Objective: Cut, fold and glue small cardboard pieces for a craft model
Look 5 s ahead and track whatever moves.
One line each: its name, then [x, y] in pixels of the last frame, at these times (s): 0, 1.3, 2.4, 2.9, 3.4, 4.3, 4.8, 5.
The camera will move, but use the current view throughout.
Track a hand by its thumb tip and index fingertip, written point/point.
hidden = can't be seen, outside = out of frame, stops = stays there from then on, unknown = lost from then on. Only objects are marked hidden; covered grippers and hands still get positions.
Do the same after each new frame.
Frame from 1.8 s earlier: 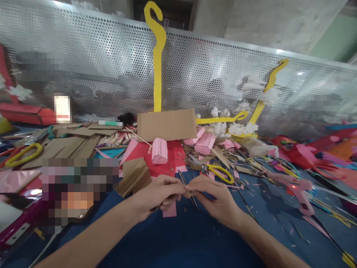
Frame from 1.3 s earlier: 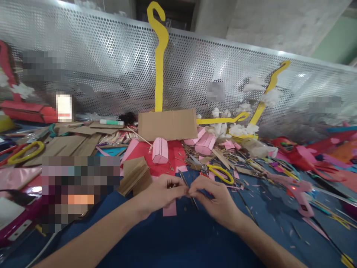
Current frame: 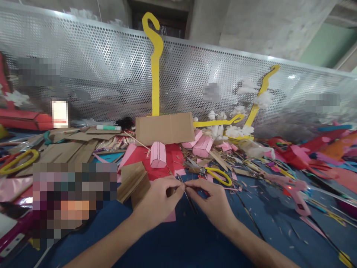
small brown cardboard piece: [178, 191] [172, 192] [186, 181] [187, 186] [188, 188] [183, 201] stops
left hand: [185, 184]/[186, 197] [177, 168]/[183, 170] [185, 178]/[190, 180] [194, 187]/[203, 178] [190, 187]/[197, 188] [186, 183]/[187, 190] [183, 182]/[185, 189] [182, 181]/[185, 188]
right hand: [188, 188]/[184, 187] [180, 209]/[177, 188] [198, 180]/[196, 174] [199, 179]/[197, 180] [199, 178]/[197, 184] [194, 200]/[184, 203] [192, 192]/[190, 200] [192, 190]/[190, 196]

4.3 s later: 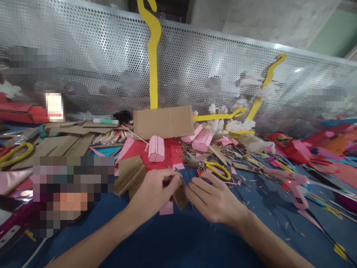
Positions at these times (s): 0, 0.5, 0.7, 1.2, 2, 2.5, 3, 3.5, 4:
small brown cardboard piece: [180, 195] [180, 195] [180, 193] [180, 194] [184, 176] [185, 172] [187, 173] [189, 176] [189, 181]
left hand: [184, 177]/[185, 184] [181, 176]/[183, 182] [180, 175]/[183, 181] [180, 176]/[183, 183] [179, 168]/[176, 170] [192, 178]/[192, 176] [192, 181]/[197, 180] [193, 184]/[198, 186] [194, 186]/[197, 192]
right hand: [191, 193]/[181, 196] [190, 185]/[187, 193] [190, 184]/[188, 189] [187, 184]/[186, 191] [201, 164]/[197, 169] [195, 175]/[194, 173] [198, 174]/[198, 181] [195, 176]/[192, 178] [195, 175]/[196, 184]

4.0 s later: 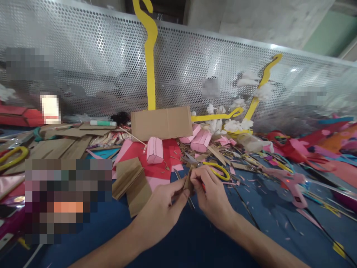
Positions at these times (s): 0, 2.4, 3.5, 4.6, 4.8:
small brown cardboard piece: [187, 182] [167, 156] [176, 163] [181, 175] [181, 175]
slim metal craft knife: [188, 197] [185, 186] [197, 176] stops
left hand: [193, 188]/[195, 194] [165, 161]/[166, 171] [171, 166]/[175, 173] [177, 176]/[173, 190] [176, 176]/[172, 193]
right hand: [194, 176]/[194, 185] [193, 184]/[190, 189] [198, 175]/[198, 178] [197, 177]/[203, 185] [197, 177]/[202, 184]

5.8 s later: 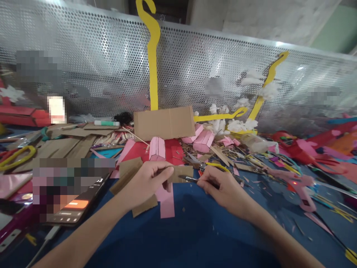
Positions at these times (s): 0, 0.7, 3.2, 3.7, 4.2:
small brown cardboard piece: [182, 174] [186, 188] [185, 168] [181, 164] [186, 170]
slim metal craft knife: [199, 182] [200, 185] hidden [219, 163] [209, 173]
left hand: [175, 168]/[172, 186] [188, 181]/[196, 184] [181, 171]/[180, 169] [176, 168]/[174, 170] [181, 175]/[179, 179]
right hand: [200, 181]/[203, 188] [194, 181]/[188, 183] unknown

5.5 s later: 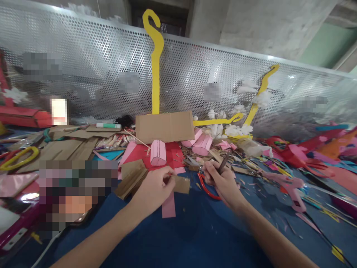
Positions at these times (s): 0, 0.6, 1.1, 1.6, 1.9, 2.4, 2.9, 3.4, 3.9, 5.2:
small brown cardboard piece: [180, 185] [177, 191] [176, 194] [176, 195] [176, 195] [174, 194] [175, 195] [176, 196] [178, 194] [174, 195]
slim metal craft knife: [221, 167] [212, 172] [210, 177] [205, 184] [207, 185] [195, 210] [208, 179] [212, 177] [203, 190] [199, 205]
left hand: [174, 176]/[178, 177] [182, 179]/[183, 183] [185, 180]/[188, 184] [187, 182]/[191, 185] [188, 180]/[188, 190] [186, 175]/[184, 191] [189, 181]/[185, 189] [188, 181]/[188, 189] [188, 185]/[191, 196] [185, 179]/[182, 188]
right hand: [206, 161]/[204, 171] [193, 173]/[191, 177] [189, 179]/[187, 181] [188, 181]/[186, 181] [189, 182]/[186, 185] [190, 188]/[183, 188] [188, 179]/[187, 185] [189, 177]/[188, 183] [191, 183]/[187, 187] [189, 187]/[180, 186]

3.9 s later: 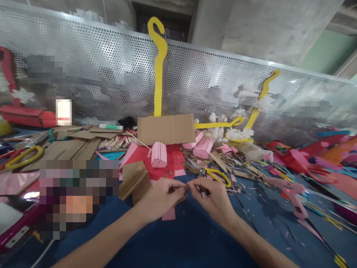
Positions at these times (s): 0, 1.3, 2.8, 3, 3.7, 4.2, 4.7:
small brown cardboard piece: [178, 197] [175, 198] [177, 197] [176, 197] [175, 196] [173, 185] [182, 183]
slim metal craft knife: [204, 193] [199, 209] [199, 208] [199, 220] [229, 163] [196, 177] [193, 202]
left hand: [189, 188]/[192, 199] [186, 181]/[183, 190] [190, 185]/[188, 197] [185, 180]/[186, 185] [176, 186]/[174, 186] [175, 191]/[175, 188] [186, 182]/[183, 189]
right hand: [191, 186]/[187, 190] [189, 190]/[181, 189] [191, 187]/[185, 186] [192, 196]/[183, 195] [220, 162]/[216, 161] [198, 182]/[193, 170] [191, 186]/[186, 186]

